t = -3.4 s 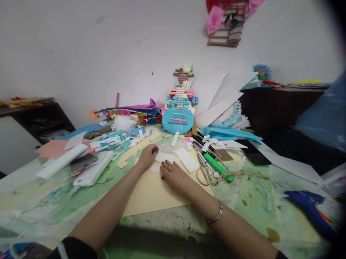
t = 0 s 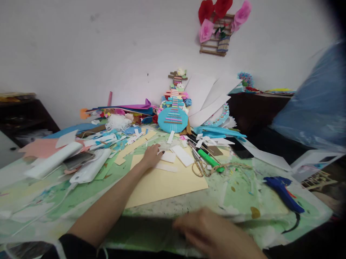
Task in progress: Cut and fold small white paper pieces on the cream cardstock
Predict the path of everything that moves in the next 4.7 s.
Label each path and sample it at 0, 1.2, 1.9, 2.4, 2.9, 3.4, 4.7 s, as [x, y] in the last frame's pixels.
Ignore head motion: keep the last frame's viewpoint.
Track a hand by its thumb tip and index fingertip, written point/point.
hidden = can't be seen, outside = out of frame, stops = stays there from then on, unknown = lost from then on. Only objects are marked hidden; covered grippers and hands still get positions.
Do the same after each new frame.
folded white paper rectangle: [168, 156] [161, 154] [166, 156] [165, 157] [162, 153] [161, 138] [155, 145]
gold-handled scissors: [199, 164] [199, 164] [199, 164] [198, 162] [204, 156] [207, 141] [184, 161]
narrow white paper strip: [167, 168] [161, 164] [200, 146] [204, 146] stops
left hand: [163, 151]/[162, 147] [153, 149]/[152, 145] [159, 153]/[156, 151] [158, 154]/[157, 150] [157, 148]/[156, 147] [154, 144]/[154, 140] [160, 150]/[163, 144]
right hand: [183, 230]/[174, 223] [177, 159]/[177, 162] [203, 157]/[203, 156] [200, 165]/[200, 157] [204, 154]/[203, 148] [204, 138]/[204, 137] [184, 162]/[177, 168]

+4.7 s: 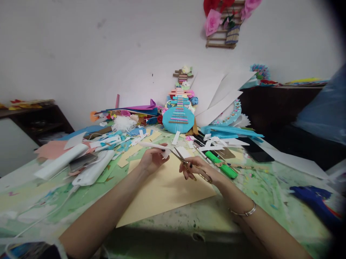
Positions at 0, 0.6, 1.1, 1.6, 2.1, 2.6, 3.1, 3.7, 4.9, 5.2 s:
folded white paper rectangle: [157, 147] [157, 146] [157, 146] [156, 146] [157, 146] [157, 146] [161, 146] [163, 152] stops
right hand: [188, 166]/[181, 173] [187, 167]/[182, 173] [186, 168]/[181, 175] [187, 171]/[180, 176] [187, 173]/[180, 178] [185, 172]/[179, 177] [191, 159]/[178, 173] [195, 154]/[177, 174] [195, 156]/[177, 179] [195, 153]/[176, 176]

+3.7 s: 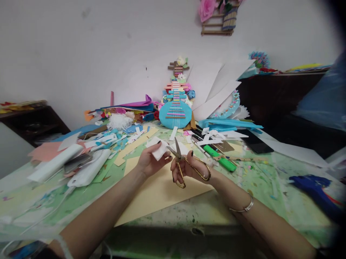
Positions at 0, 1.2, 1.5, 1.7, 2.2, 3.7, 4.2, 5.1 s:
folded white paper rectangle: [158, 148] [157, 148] [158, 149] [157, 147] [154, 145] [161, 140] [158, 135] [174, 147]
gold-handled scissors: [182, 160] [181, 162] [181, 161] [182, 160] [181, 161] [186, 154] [186, 158] [193, 151]
left hand: [162, 144]/[165, 144] [158, 141]/[167, 142] [159, 142]/[168, 142] [160, 145]/[168, 141] [155, 155]/[168, 141] [167, 148]/[168, 144] [158, 140]/[158, 137] [171, 151]/[175, 146]
right hand: [191, 149]/[173, 170] [191, 151]/[173, 175] [190, 148]/[172, 172] [188, 151]/[173, 172] [185, 161]/[172, 170] [187, 155]/[176, 152] [182, 162]/[177, 161] [184, 151]/[190, 149]

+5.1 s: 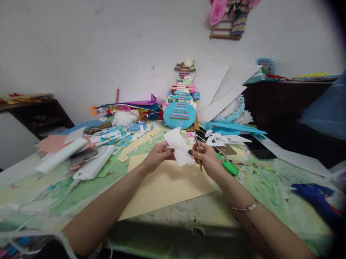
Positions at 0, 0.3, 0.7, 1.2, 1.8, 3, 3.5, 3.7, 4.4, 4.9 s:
folded white paper rectangle: [179, 147] [179, 147] [178, 148] [182, 153] [185, 157] [186, 164] [185, 164] [184, 163] [159, 140] [160, 141]
gold-handled scissors: [198, 152] [197, 151] [195, 149] [197, 152] [200, 150] [201, 148] [201, 148] [201, 149] [187, 160] [187, 160]
left hand: [176, 150]/[179, 146] [177, 150]/[181, 146] [179, 153]/[180, 146] [184, 160]/[184, 147] [186, 165]/[186, 151] [193, 170]/[192, 166] [193, 171]/[192, 166] [192, 171]/[191, 166] [163, 139]/[163, 136] [164, 140]/[163, 137]
right hand: [189, 152]/[195, 150] [188, 151]/[195, 150] [187, 151]/[194, 151] [187, 154]/[194, 150] [191, 150]/[197, 148] [191, 149]/[198, 148] [189, 150]/[197, 148] [191, 148]/[197, 147] [190, 157]/[182, 175] [191, 153]/[190, 179]

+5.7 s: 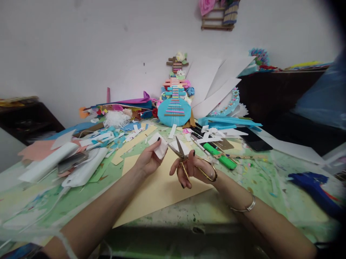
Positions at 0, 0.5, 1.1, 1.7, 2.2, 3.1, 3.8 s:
left hand: [160, 141]/[161, 138] [156, 141]/[158, 139] [158, 141]/[161, 139] [167, 141]/[165, 141] [170, 146]/[168, 143] [167, 144]/[165, 141] [169, 148]/[169, 145]
right hand: [190, 148]/[173, 176] [188, 153]/[173, 180] [189, 150]/[171, 178] [188, 152]/[173, 170] [190, 152]/[177, 160] [183, 157]/[178, 162] [187, 154]/[177, 161]

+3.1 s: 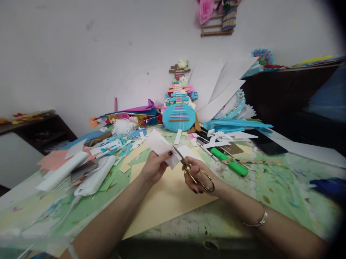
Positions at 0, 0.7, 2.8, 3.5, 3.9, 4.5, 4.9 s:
folded white paper rectangle: [163, 148] [166, 152] [173, 158] [174, 162] [175, 162] [176, 165] [178, 167]
left hand: [173, 152]/[171, 148] [175, 156]/[175, 152] [183, 166]/[185, 165] [174, 157]/[177, 156] [174, 156]/[176, 155] [176, 158]/[178, 156] [179, 161]/[181, 158]
right hand: [191, 165]/[185, 169] [194, 162]/[185, 168] [197, 166]/[177, 157] [198, 171]/[178, 164] [195, 171]/[182, 162] [197, 169]/[182, 163] [195, 166]/[181, 161]

